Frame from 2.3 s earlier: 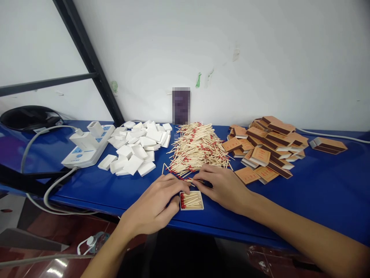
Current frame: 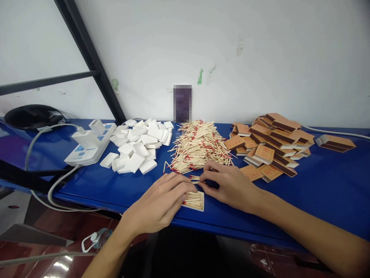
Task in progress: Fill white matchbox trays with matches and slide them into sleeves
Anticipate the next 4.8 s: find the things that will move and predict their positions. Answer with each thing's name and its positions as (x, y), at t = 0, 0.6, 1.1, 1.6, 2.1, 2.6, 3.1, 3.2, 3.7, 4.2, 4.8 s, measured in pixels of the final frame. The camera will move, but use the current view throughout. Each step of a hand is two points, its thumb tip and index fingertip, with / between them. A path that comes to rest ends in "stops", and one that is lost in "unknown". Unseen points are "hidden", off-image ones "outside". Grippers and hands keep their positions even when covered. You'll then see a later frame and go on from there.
small bunch of red-tipped matches: (195, 180) (196, 178) (196, 179) (196, 179) (196, 181) (196, 181) (197, 181) (197, 180) (199, 184) (199, 185) (198, 192)
left hand: (184, 195)/(196, 195) (186, 190)/(190, 188) (186, 192)/(190, 190) (187, 193)/(191, 191) (180, 184)/(184, 188) (182, 185)/(181, 195) (182, 203)/(191, 188) (178, 207)/(193, 190) (187, 204)/(189, 191) (188, 208)/(188, 195) (190, 205)/(186, 193)
right hand: (202, 181)/(202, 184) (199, 180)/(198, 179) (199, 181)/(197, 181) (200, 182)/(194, 179) (200, 181)/(199, 181) (202, 180)/(200, 183) (201, 180)/(195, 183) (201, 180)/(195, 184) (202, 182)/(195, 183) (204, 186)/(201, 188) (200, 192)/(196, 193)

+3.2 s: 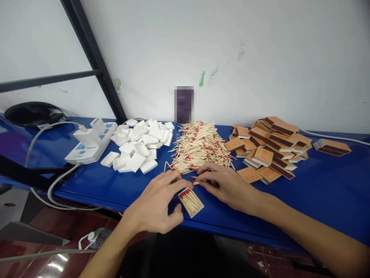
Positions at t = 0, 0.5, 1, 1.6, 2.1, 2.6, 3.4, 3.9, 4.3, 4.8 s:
white matchbox tray with matches: (191, 202) (194, 197) (195, 200) (194, 198) (195, 196) stops
small bunch of red-tipped matches: (197, 181) (199, 185) (199, 186) (198, 192) (196, 193) (194, 194) hidden hidden hidden hidden
orange-brown matchbox sleeve: (250, 175) (250, 175) (250, 175) (250, 175) (250, 175) (250, 175) (250, 175) (250, 175) (246, 177) (217, 194)
left hand: (178, 207)/(193, 190) (187, 204)/(189, 191) (188, 208)/(188, 195) (190, 205)/(186, 193) (190, 204)/(190, 191) (192, 205)/(193, 193) (191, 204)/(193, 191) (192, 204)/(195, 191) (191, 201)/(200, 192) (192, 202)/(194, 189)
right hand: (201, 181)/(195, 184) (202, 182)/(195, 183) (204, 187)/(201, 189) (200, 192)/(196, 193) (197, 194)/(192, 197) (200, 190)/(198, 193) (200, 188)/(199, 188) (206, 182)/(200, 178) (260, 186)/(236, 178) (217, 203)/(207, 190)

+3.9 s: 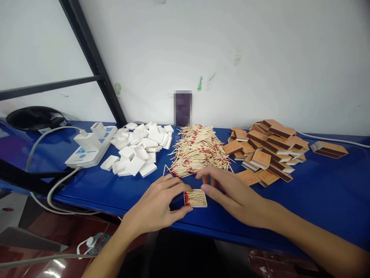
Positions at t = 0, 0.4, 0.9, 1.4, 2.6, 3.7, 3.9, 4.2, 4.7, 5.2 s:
orange-brown matchbox sleeve: (247, 177) (245, 180) (216, 198) (209, 203) (200, 204) (321, 148) (337, 141) stops
left hand: (192, 208)/(194, 195) (190, 205)/(199, 196) (191, 207)/(193, 193) (193, 213)/(191, 205) (192, 217)/(186, 212) (189, 205)/(186, 203) (189, 202)/(186, 201) (164, 172)/(166, 169) (147, 169)/(146, 164) (161, 179)/(165, 178)
right hand: (205, 186)/(199, 182) (260, 190)/(236, 181) (217, 207)/(207, 194) (208, 212)/(201, 199) (200, 213)/(191, 208) unknown

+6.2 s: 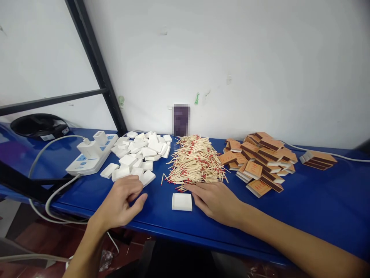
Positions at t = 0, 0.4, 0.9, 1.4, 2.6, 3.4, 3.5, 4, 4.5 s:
empty white matchbox tray: (182, 202) (182, 202) (195, 210) (198, 210) (193, 206) (192, 222) stops
small bunch of red-tipped matches: hidden hidden hidden hidden (185, 187) (193, 198) (193, 198) (193, 198) (196, 198)
left hand: (144, 192)/(127, 202) (156, 177)/(147, 189) (177, 195)/(181, 192) (186, 213)/(181, 212) (177, 196)/(186, 194) (183, 230)/(188, 212) (185, 230)/(187, 212) (189, 233)/(187, 201) (189, 235)/(189, 205)
right hand: (194, 194)/(185, 188) (196, 202)/(184, 200) (205, 196)/(197, 199) (200, 191)/(189, 190) (190, 188)/(187, 192) (201, 197)/(201, 201) (201, 199)/(200, 203) (201, 195)/(201, 200) (205, 193)/(204, 197)

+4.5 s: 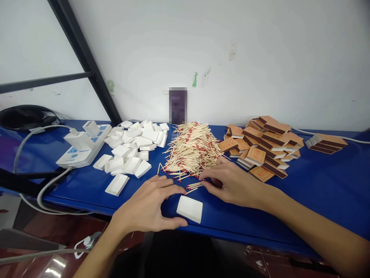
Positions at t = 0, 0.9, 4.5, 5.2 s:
left hand: (186, 224)/(186, 195) (185, 223)/(185, 182) (174, 196)/(173, 191) (181, 181)/(187, 180)
right hand: (203, 182)/(202, 185) (200, 189)/(199, 193) (202, 178)/(197, 178) (199, 173)/(194, 173)

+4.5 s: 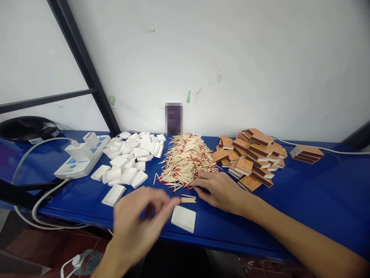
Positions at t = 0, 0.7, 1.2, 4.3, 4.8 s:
left hand: (169, 206)/(168, 201) (177, 192)/(182, 190) (176, 182)/(181, 184) unknown
right hand: (197, 188)/(192, 188) (194, 183)/(189, 183) (192, 179)/(189, 181) (181, 140)/(179, 138) (174, 140)/(172, 138)

